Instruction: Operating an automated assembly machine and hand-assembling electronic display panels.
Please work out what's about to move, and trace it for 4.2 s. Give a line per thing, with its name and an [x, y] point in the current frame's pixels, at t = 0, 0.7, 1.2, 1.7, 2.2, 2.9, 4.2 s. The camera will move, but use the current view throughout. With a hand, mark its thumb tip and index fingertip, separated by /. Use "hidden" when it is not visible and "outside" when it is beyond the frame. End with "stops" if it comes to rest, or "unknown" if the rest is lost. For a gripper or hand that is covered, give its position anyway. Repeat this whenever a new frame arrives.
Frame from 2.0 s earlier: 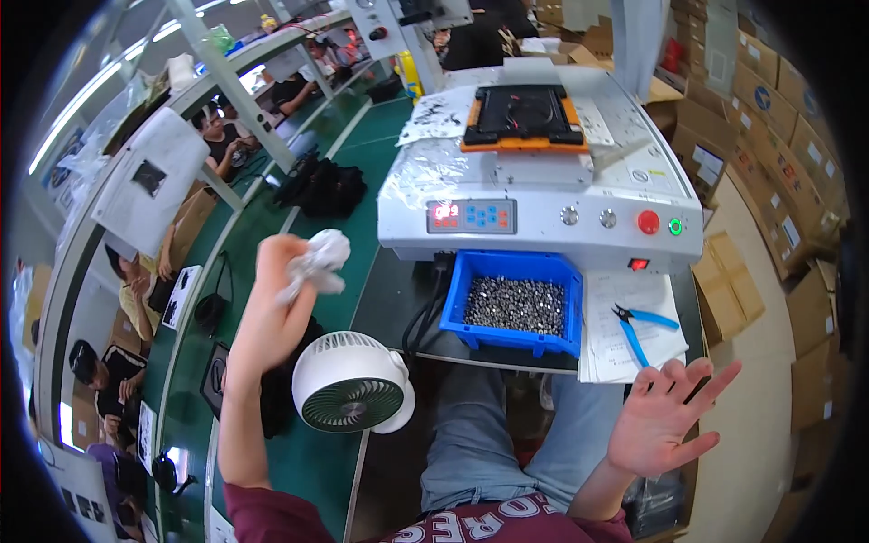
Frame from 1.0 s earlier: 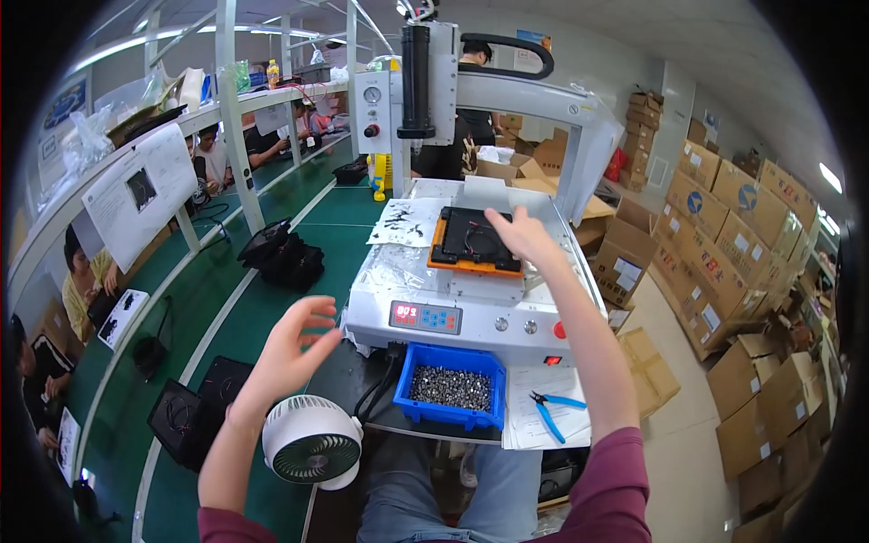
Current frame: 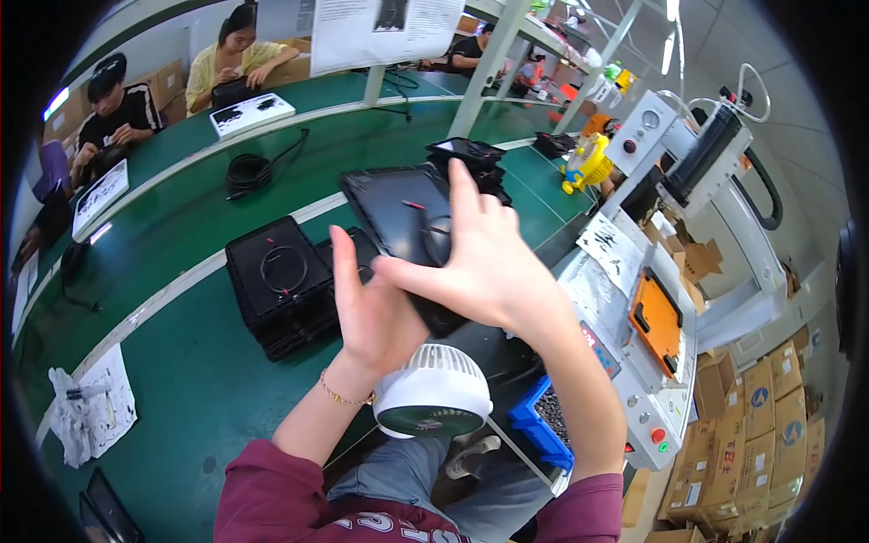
black panel with coiled cable: [405, 231] [246, 209] [318, 206] [336, 214] [353, 222] [471, 305] [487, 318]
black panel with coiled cable: [356, 258] [342, 269] [635, 260] [660, 310] [658, 311] [672, 319] [672, 319]
left hand: [336, 224]/[439, 206] [168, 221]/[237, 158] [254, 199]/[318, 155] unknown
right hand: [394, 270]/[470, 171] [352, 326]/[376, 237] [595, 276]/[664, 254] [636, 307]/[682, 307] [654, 281]/[687, 295] [685, 411]/[689, 401] [695, 302]/[693, 293]

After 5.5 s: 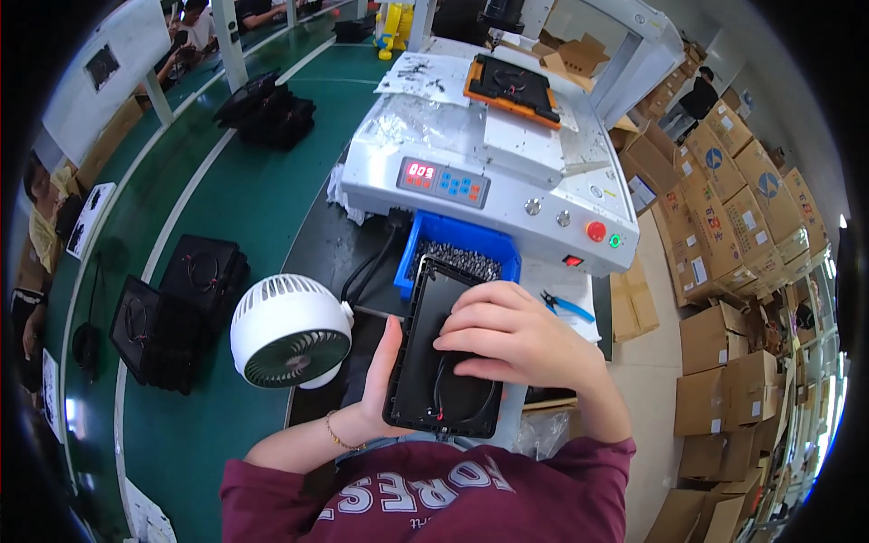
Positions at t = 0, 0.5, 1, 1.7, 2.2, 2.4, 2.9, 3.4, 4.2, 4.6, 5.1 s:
black panel with coiled cable: [448, 349] [425, 310] [391, 281] [386, 290] [378, 300] [381, 300] [387, 315] [373, 313] [368, 308] [369, 317] [372, 320]
left hand: [385, 308]/[474, 319] [393, 310]/[458, 305] [364, 289]/[433, 260] [361, 323]/[430, 264] unknown
right hand: [466, 369]/[451, 344] [521, 369]/[484, 359] [473, 389]/[460, 378] [453, 376]/[455, 378] [447, 373]/[451, 379] [444, 373]/[443, 378] [450, 384]/[445, 389] [448, 384]/[444, 386] [442, 385]/[433, 376] [441, 383]/[441, 384] [449, 385]/[455, 385]

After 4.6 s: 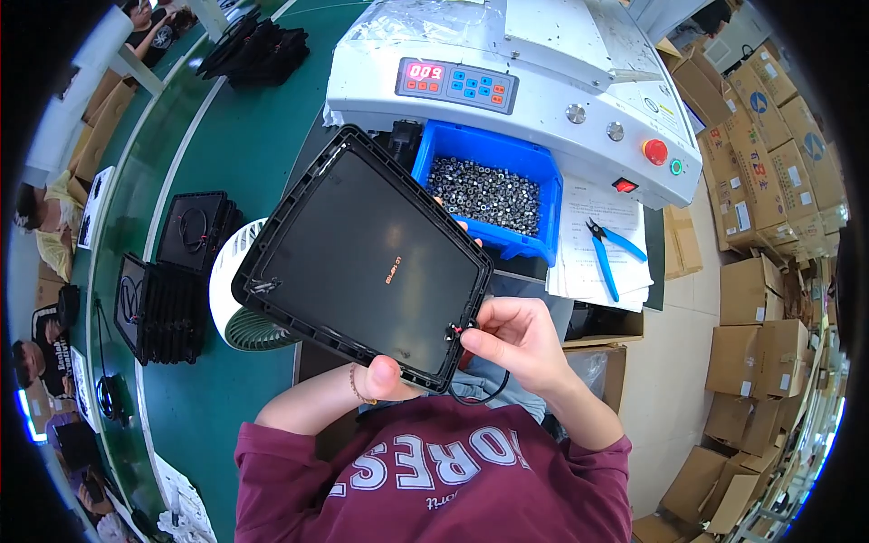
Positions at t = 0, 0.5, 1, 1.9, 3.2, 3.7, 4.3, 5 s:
black panel with coiled cable: [364, 258] [369, 262] [205, 386] [219, 436] hidden hidden hidden hidden
white paper sheet with black stains: outside outside outside outside outside outside outside [422, 1]
left hand: [379, 334]/[444, 221] [380, 344]/[458, 225] [256, 483]/[234, 278] [201, 436]/[194, 460] [403, 443]/[424, 377] [474, 354]/[493, 332] [455, 382]/[522, 338] outside
right hand: [462, 337]/[463, 337] [473, 339]/[481, 338] [463, 342]/[444, 251] [459, 293]/[456, 286] [468, 324]/[462, 315] [541, 311]/[524, 321] [541, 310]/[530, 324] [538, 314]/[532, 318]

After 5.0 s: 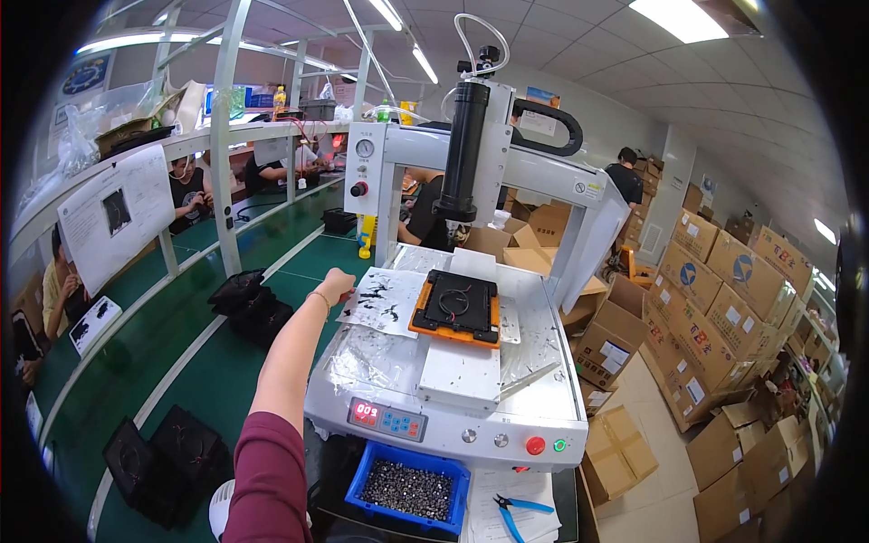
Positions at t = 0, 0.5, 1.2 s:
white paper sheet with black stains: [383, 300] [384, 297] [396, 257]
left hand: [356, 278]/[353, 282] [362, 263]/[370, 271] [356, 236]/[376, 232]

